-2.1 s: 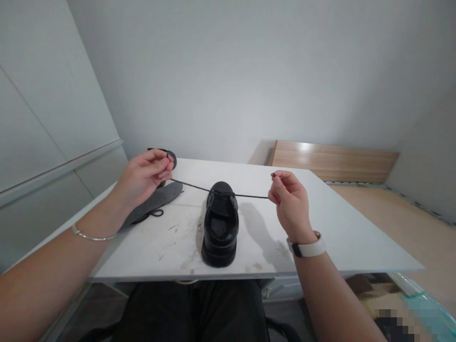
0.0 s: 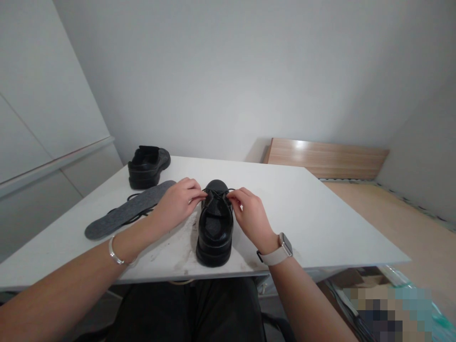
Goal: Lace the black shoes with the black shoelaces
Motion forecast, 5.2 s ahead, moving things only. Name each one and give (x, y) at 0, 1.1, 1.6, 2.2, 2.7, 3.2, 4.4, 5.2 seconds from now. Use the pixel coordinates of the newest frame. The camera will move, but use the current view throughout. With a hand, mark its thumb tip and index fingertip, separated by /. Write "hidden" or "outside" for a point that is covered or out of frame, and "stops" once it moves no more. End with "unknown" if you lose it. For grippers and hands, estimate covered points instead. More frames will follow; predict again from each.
black shoelace: (217, 195) (217, 188) (218, 180) (216, 183) (215, 191) (215, 195) stops
left hand: (204, 196)/(207, 198) (213, 181)/(214, 184) (225, 161)/(219, 159) (220, 170)/(218, 169) (208, 169)/(209, 159) (173, 173)/(176, 175) (208, 200)/(210, 203) (206, 203)/(208, 207)
right hand: (233, 199)/(225, 200) (225, 184)/(218, 186) (217, 153)/(218, 155) (219, 165)/(214, 161) (230, 167)/(232, 166) (260, 186)/(260, 185) (229, 199)/(224, 203) (226, 205)/(219, 206)

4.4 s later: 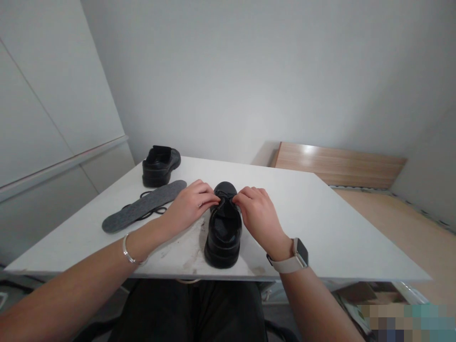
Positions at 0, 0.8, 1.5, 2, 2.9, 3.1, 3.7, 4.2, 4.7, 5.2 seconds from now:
black shoelace: (226, 198) (225, 198) (230, 185) (232, 190) (227, 199) (228, 198) (231, 193) (232, 199) (227, 195) (230, 198)
left hand: (218, 202)/(219, 204) (216, 205)/(217, 209) (232, 178)/(232, 176) (237, 194)/(234, 202) (210, 194)/(208, 196) (214, 191)/(211, 193) (231, 197)/(230, 195) (228, 193)/(225, 202) (235, 199)/(230, 204) (232, 195)/(230, 200)
right hand: (238, 202)/(233, 206) (236, 207)/(228, 208) (234, 180)/(232, 181) (235, 178)/(228, 182) (255, 193)/(254, 196) (257, 188)/(255, 194) (228, 192)/(229, 192) (252, 189)/(250, 190) (231, 195)/(228, 186) (236, 201)/(228, 199)

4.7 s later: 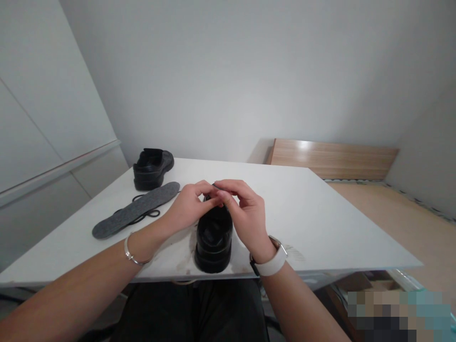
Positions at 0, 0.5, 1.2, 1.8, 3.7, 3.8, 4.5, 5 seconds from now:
black leather shoe: (214, 233) (214, 233) (214, 233) (214, 233) (256, 189) (263, 186) stops
black shoelace: (217, 194) (220, 196) (223, 199) (217, 200) (257, 174) (265, 170) stops
left hand: (226, 197)/(222, 203) (223, 193)/(221, 198) (224, 197)/(223, 198) (217, 201)/(216, 206) (164, 181)/(163, 180) (165, 177)/(164, 170) (154, 177)/(148, 169) (156, 174)/(152, 169)
right hand: (219, 193)/(217, 185) (228, 199)/(219, 197) (223, 203)/(220, 205) (222, 203)/(217, 204) (258, 195)/(259, 198) (265, 191)/(265, 193) (170, 223)/(168, 211) (134, 223)/(140, 226)

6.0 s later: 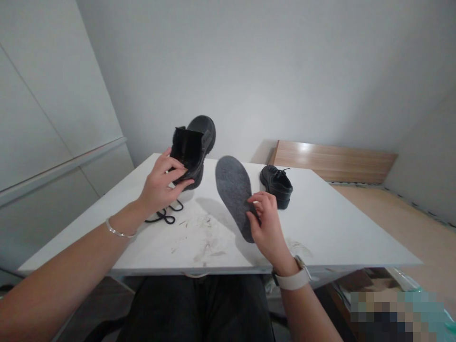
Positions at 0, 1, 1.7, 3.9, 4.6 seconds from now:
black leather shoe: (192, 152) (241, 220) (243, 217) (240, 220) (238, 220)
gray insole: (237, 198) (291, 214) (281, 193) hidden hidden
left hand: (192, 179)/(187, 179) (244, 207)/(238, 206) (237, 204)/(240, 183) (230, 205)/(239, 182) (229, 205)/(241, 182)
right hand: (253, 213)/(248, 205) (293, 225)/(291, 224) (290, 213)/(288, 202) (247, 205)/(249, 206) (233, 205)/(234, 208)

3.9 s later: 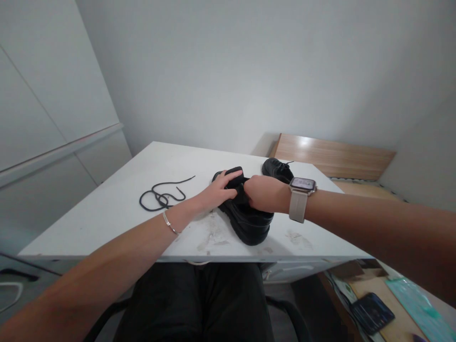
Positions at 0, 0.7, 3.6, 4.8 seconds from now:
black leather shoe: (244, 211) (242, 211) (237, 220) (236, 206)
black shoelace: (161, 196) (161, 196) (161, 196) (181, 195)
left hand: (233, 195)/(243, 173) (233, 196)/(245, 173) (238, 186)/(247, 168) (193, 170)/(191, 171)
right hand: (251, 197)/(252, 198) (236, 196)/(236, 199) unknown

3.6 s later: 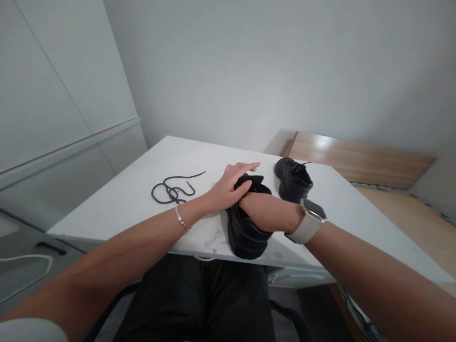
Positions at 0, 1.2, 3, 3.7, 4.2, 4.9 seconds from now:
black leather shoe: (247, 221) (248, 207) stops
black shoelace: (174, 189) (192, 192) (233, 179) (248, 181) (247, 181) (251, 184)
left hand: (250, 185)/(261, 167) (205, 166)/(202, 167) (160, 109)/(167, 113) (231, 173)/(229, 177) (229, 169)/(228, 171) (231, 171)/(226, 178)

